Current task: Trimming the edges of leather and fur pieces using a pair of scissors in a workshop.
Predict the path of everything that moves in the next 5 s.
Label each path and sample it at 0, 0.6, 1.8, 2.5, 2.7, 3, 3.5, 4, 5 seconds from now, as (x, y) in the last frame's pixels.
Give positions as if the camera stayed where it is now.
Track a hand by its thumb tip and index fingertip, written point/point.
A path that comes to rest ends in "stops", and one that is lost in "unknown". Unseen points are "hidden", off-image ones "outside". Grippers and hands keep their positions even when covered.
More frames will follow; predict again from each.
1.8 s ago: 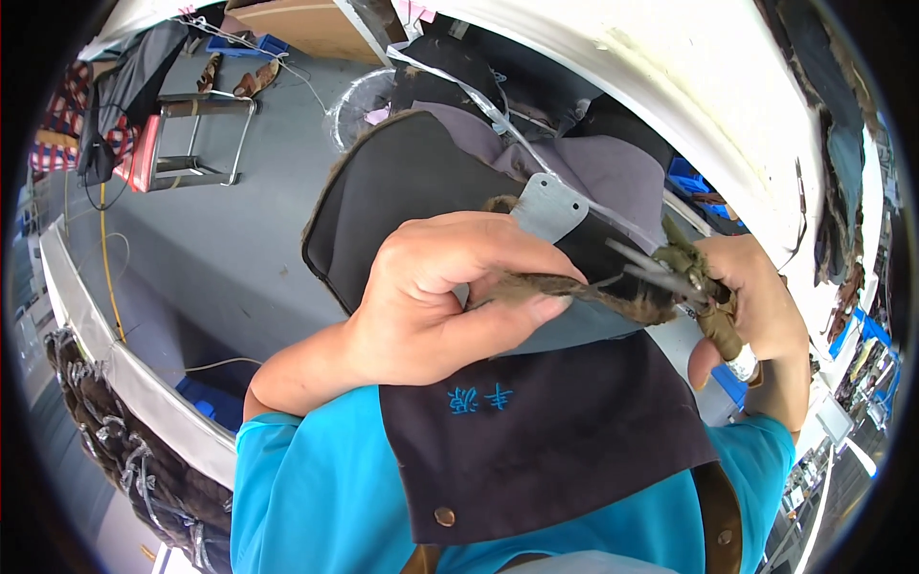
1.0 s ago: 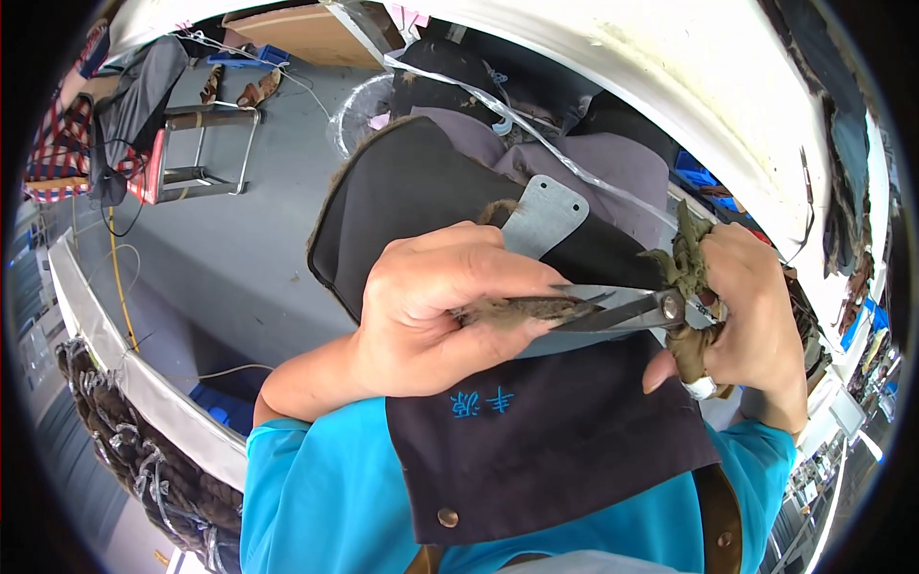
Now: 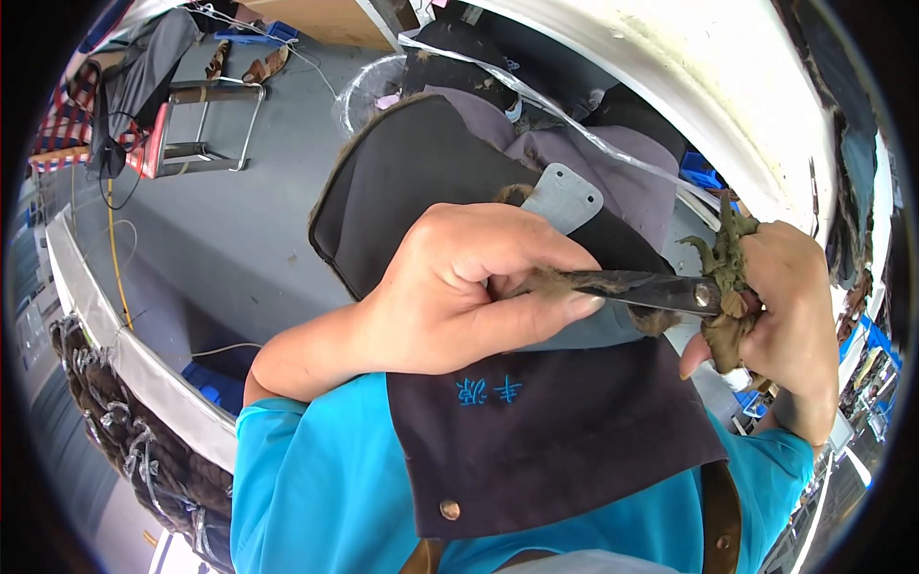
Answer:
scissors with cloth-wrapped handles: (701, 294) (701, 280) (703, 274) (702, 278) (707, 279) (710, 276) (709, 286) (710, 292) (720, 167)
dark fur-lined leather piece: (457, 182) (450, 184) (438, 186) (443, 191) (446, 191) (447, 193) (451, 203) (456, 203) (434, 190)
left hand: (565, 314)/(582, 282) (563, 311)/(579, 283) (580, 318)/(581, 293) (579, 333)/(579, 307) (583, 337)/(576, 308) (588, 340)/(581, 308) (598, 354)/(591, 319) (599, 355)/(564, 330) (553, 358)/(557, 268)
right hand: (704, 329)/(750, 293) (730, 316)/(762, 272) (732, 310)/(743, 282) (764, 295)/(765, 267) (764, 297)/(772, 265) (767, 296)/(780, 261) (747, 318)/(770, 261) (765, 304)/(785, 263) (634, 297)/(625, 243)

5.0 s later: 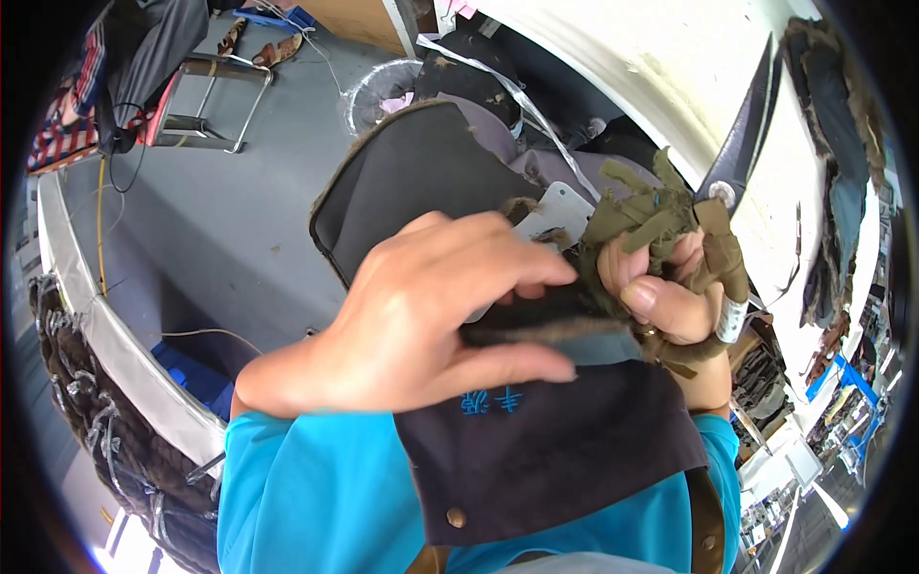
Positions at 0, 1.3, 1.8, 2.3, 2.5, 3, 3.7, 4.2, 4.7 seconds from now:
scissors with cloth-wrapped handles: (717, 198) (716, 288) (705, 294) (710, 297) (709, 293) (709, 291) (701, 286) (769, 251) (779, 247)
dark fur-lined leather piece: (448, 189) (562, 107) (565, 113) (564, 111) (566, 111) (560, 110) (546, 107) (525, 101) (468, 76)
left hand: (545, 364)/(559, 277) (634, 300)/(661, 267) (625, 310)/(652, 273) (635, 311)/(660, 278) (640, 311)/(665, 281) (643, 306)/(660, 279) (635, 307)/(649, 278) (635, 273)/(648, 244) (580, 296)/(580, 218)
right hand: (629, 310)/(622, 260) (703, 322)/(733, 291) (702, 332)/(742, 295) (722, 330)/(757, 299) (716, 324)/(752, 294) (712, 316)/(759, 298) (708, 305)/(753, 292) (649, 377)/(663, 249) (645, 329)/(655, 277)

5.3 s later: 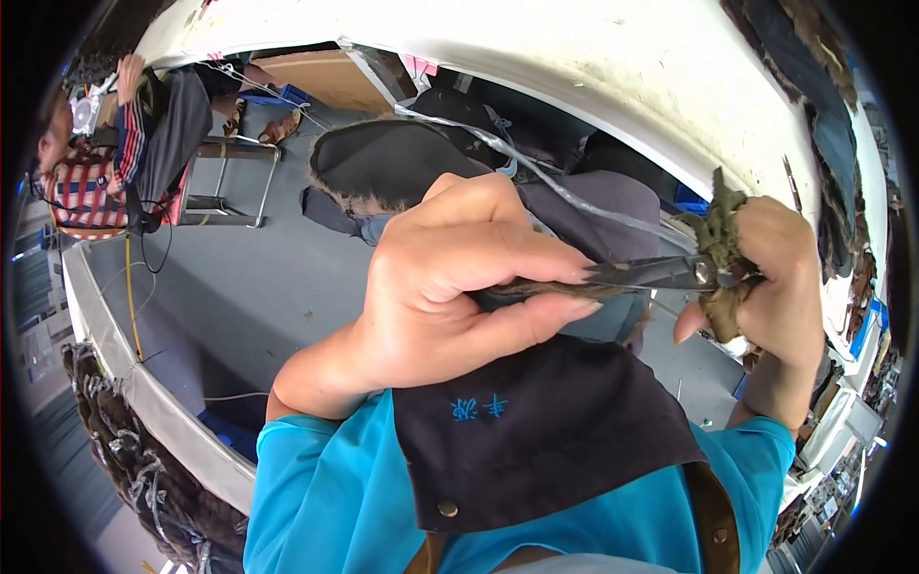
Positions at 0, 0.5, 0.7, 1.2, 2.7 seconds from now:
scissors with cloth-wrapped handles: (701, 271) (716, 278) (717, 271) (715, 215) (714, 205)
dark fur-lined leather piece: (409, 177) (427, 179) (430, 175) (565, 251) (493, 170)
left hand: (566, 309)/(567, 268) (579, 318)/(582, 278) (580, 312)/(585, 271) (540, 232)/(543, 203) (539, 299)/(588, 251)
right hand: (686, 326)/(734, 261) (714, 332)/(755, 245) (713, 327)/(755, 244) (652, 318)/(665, 241) (621, 269)/(631, 238)

